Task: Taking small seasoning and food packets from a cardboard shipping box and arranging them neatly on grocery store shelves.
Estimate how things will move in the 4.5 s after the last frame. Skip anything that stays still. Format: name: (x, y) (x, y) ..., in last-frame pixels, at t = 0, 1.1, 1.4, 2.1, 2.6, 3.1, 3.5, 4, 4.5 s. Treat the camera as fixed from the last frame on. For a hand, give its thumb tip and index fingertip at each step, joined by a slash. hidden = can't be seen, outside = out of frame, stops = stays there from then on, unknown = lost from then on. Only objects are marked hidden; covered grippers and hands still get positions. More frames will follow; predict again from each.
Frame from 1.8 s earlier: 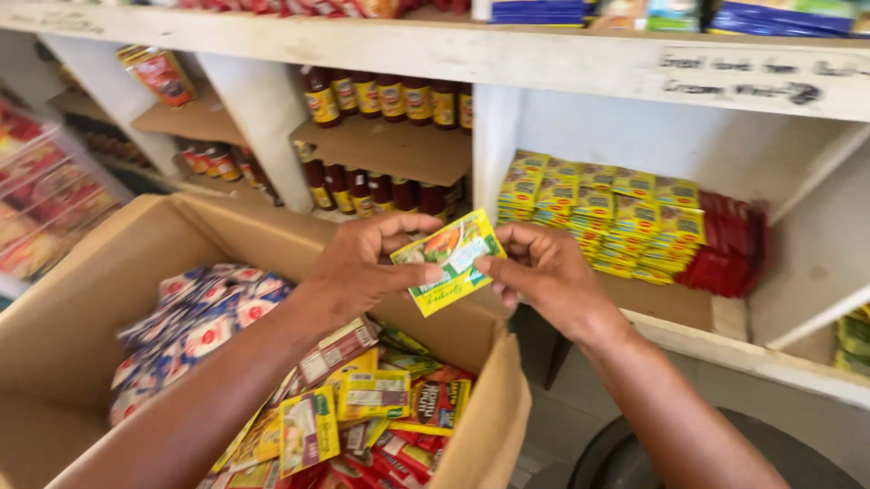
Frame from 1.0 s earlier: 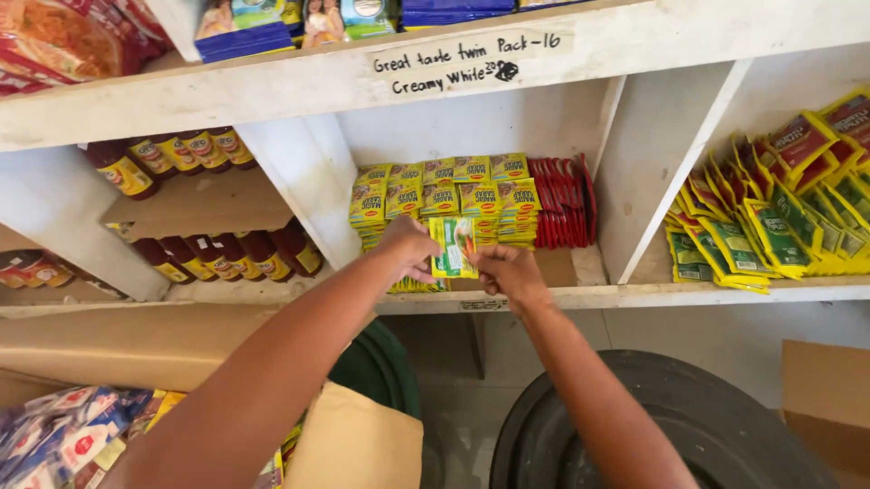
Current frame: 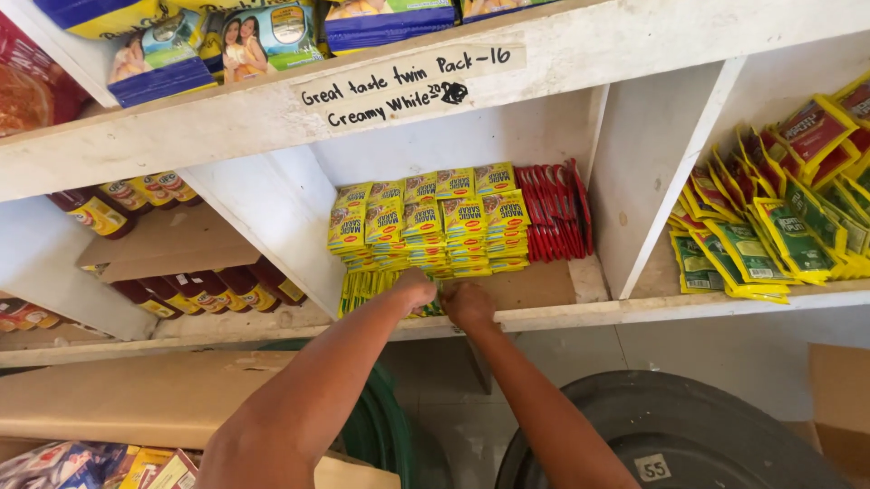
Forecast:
green and yellow Knorr packet: hidden hidden hidden hidden hidden hidden outside (255, 354) (404, 280)
left hand: (428, 290)/(426, 291) (429, 260)/(421, 263) (235, 341)/(255, 332) outside/(188, 483) outside outside outside (191, 348)/(223, 339) (388, 273)/(386, 259)
right hand: (439, 300)/(453, 300) (428, 304)/(437, 294) (416, 289)/(421, 279) outside outside outside (98, 485)/(97, 436) (282, 346)/(285, 345) (427, 285)/(429, 278)

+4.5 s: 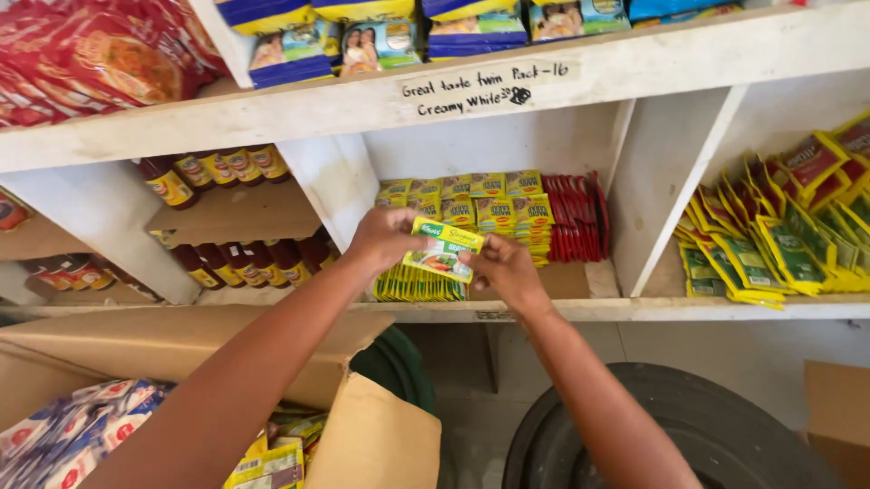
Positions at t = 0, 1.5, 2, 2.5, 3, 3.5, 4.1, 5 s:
green and yellow Knorr packet: (443, 250) (465, 276) (471, 285) hidden hidden hidden hidden hidden
yellow and purple Knorr Gabi packet: (269, 466) (269, 466) (269, 466) (269, 466) (269, 466) (269, 466) outside (215, 377)
left hand: (431, 243)/(429, 233) (457, 280)/(452, 275) (461, 266)/(458, 261) (412, 261)/(411, 252) (181, 460)/(164, 457) outside/(251, 473) outside (136, 425)/(161, 410)
right hand: (462, 254)/(463, 251) (476, 282)/(474, 275) (474, 287)/(474, 282) (474, 278)/(477, 279) (439, 282)/(463, 270) (213, 487)/(201, 475) (223, 476)/(231, 453) (209, 362)/(216, 359)

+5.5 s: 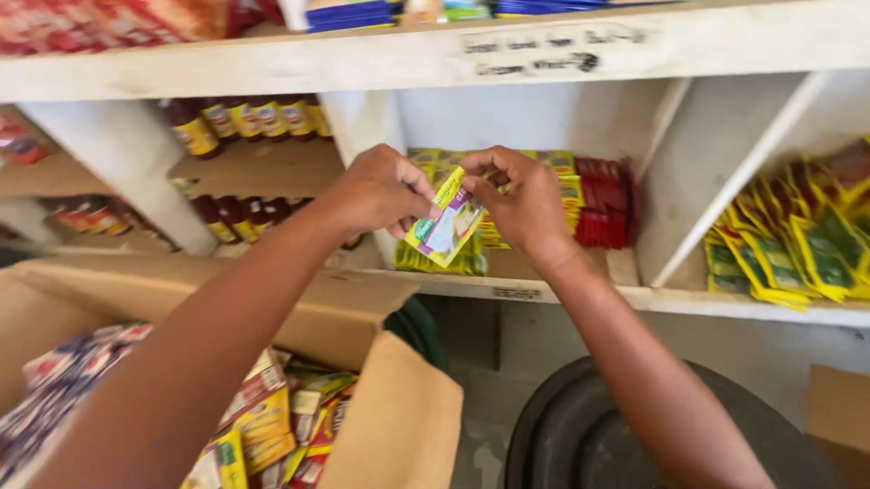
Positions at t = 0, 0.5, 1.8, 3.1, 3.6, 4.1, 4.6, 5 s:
yellow and purple Knorr Gabi packet: (446, 217) (510, 253) hidden hidden hidden hidden hidden hidden
yellow and purple Knorr Gabi packet: (217, 465) (217, 465) (217, 465) (217, 465) outside (187, 436) (354, 279) (528, 213)
left hand: (436, 213)/(431, 211) (509, 245)/(506, 249) (494, 253)/(486, 253) (191, 474)/(195, 452) outside/(230, 438) (170, 414)/(175, 411) (307, 286)/(310, 277) (513, 212)/(508, 211)
right hand: (468, 189)/(470, 173) (527, 253)/(528, 246) (497, 270)/(499, 271) (291, 480)/(268, 454) outside/(288, 456) (232, 422)/(228, 362) (385, 275)/(385, 270) (557, 199)/(548, 195)

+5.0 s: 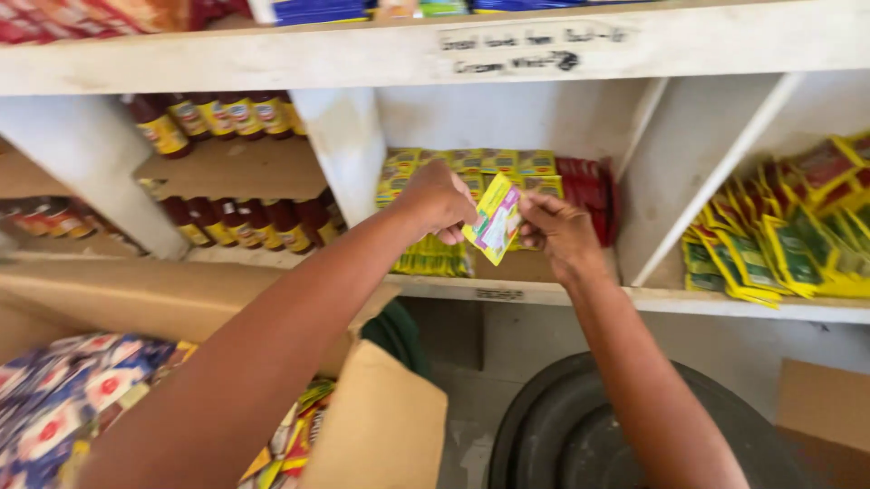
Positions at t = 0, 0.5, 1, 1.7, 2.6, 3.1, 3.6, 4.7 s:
yellow and purple Knorr Gabi packet: (495, 217) (496, 242) (480, 255) hidden hidden hidden hidden hidden
yellow and light blue Knorr packet: outside outside outside outside outside outside outside (177, 438)
left hand: (480, 216)/(474, 215) (492, 243)/(486, 246) (471, 249)/(470, 249) (477, 236)/(470, 233) (359, 227)/(350, 226) (74, 432)/(58, 419) outside (114, 474)/(123, 441)
right hand: (523, 204)/(515, 199) (512, 250)/(517, 244) (491, 255)/(489, 253) (488, 262)/(485, 258) (478, 239)/(491, 223) (254, 416)/(241, 383) (318, 440)/(304, 394) (232, 451)/(230, 397)

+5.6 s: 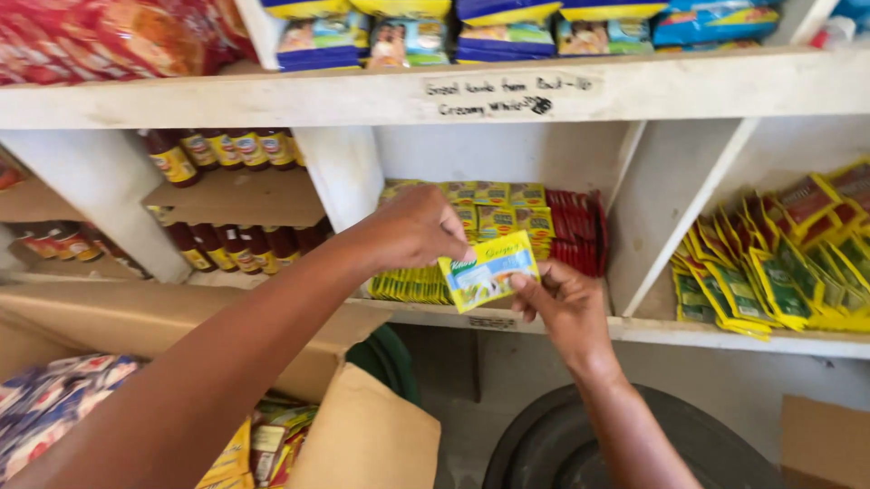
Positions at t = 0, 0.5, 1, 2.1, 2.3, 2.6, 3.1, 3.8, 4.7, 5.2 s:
yellow and light blue Knorr packet: (489, 270) (529, 263) (490, 277) (487, 272) (481, 275) hidden hidden hidden hidden hidden
green and yellow Knorr packet: hidden hidden hidden hidden hidden hidden outside outside (50, 424) (219, 383)
left hand: (464, 260)/(458, 255) (510, 261)/(508, 259) (479, 278)/(472, 282) (486, 229)/(482, 223) (481, 221)/(481, 216) (308, 262)/(278, 258) (69, 487)/outside outside (42, 420)/(33, 421) (210, 371)/(215, 367)
right hand: (516, 281)/(508, 280) (543, 259)/(550, 254) (502, 282)/(502, 281) (490, 277)/(491, 273) (483, 274)/(488, 267) (501, 283)/(497, 271) (310, 348)/(298, 334) (254, 469)/(242, 420) (251, 427)/(245, 391) (260, 393)/(258, 383)

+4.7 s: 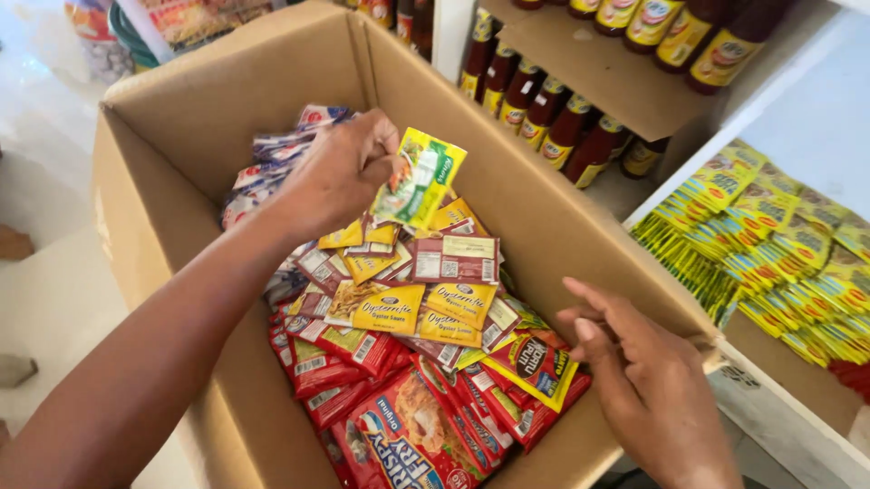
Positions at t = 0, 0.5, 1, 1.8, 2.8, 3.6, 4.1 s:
green and yellow Knorr packet: (417, 179) (694, 298) (834, 309) outside hidden hidden hidden
left hand: (396, 165)/(387, 159) (650, 263)/(634, 255) (730, 321)/(719, 293) outside (770, 298)/(762, 293) (786, 298)/(780, 292) outside
right hand: (584, 324)/(579, 278) (657, 316)/(636, 296) (786, 322)/(765, 326) outside (753, 326)/(751, 328) (744, 316)/(738, 318) (784, 316)/(779, 309)

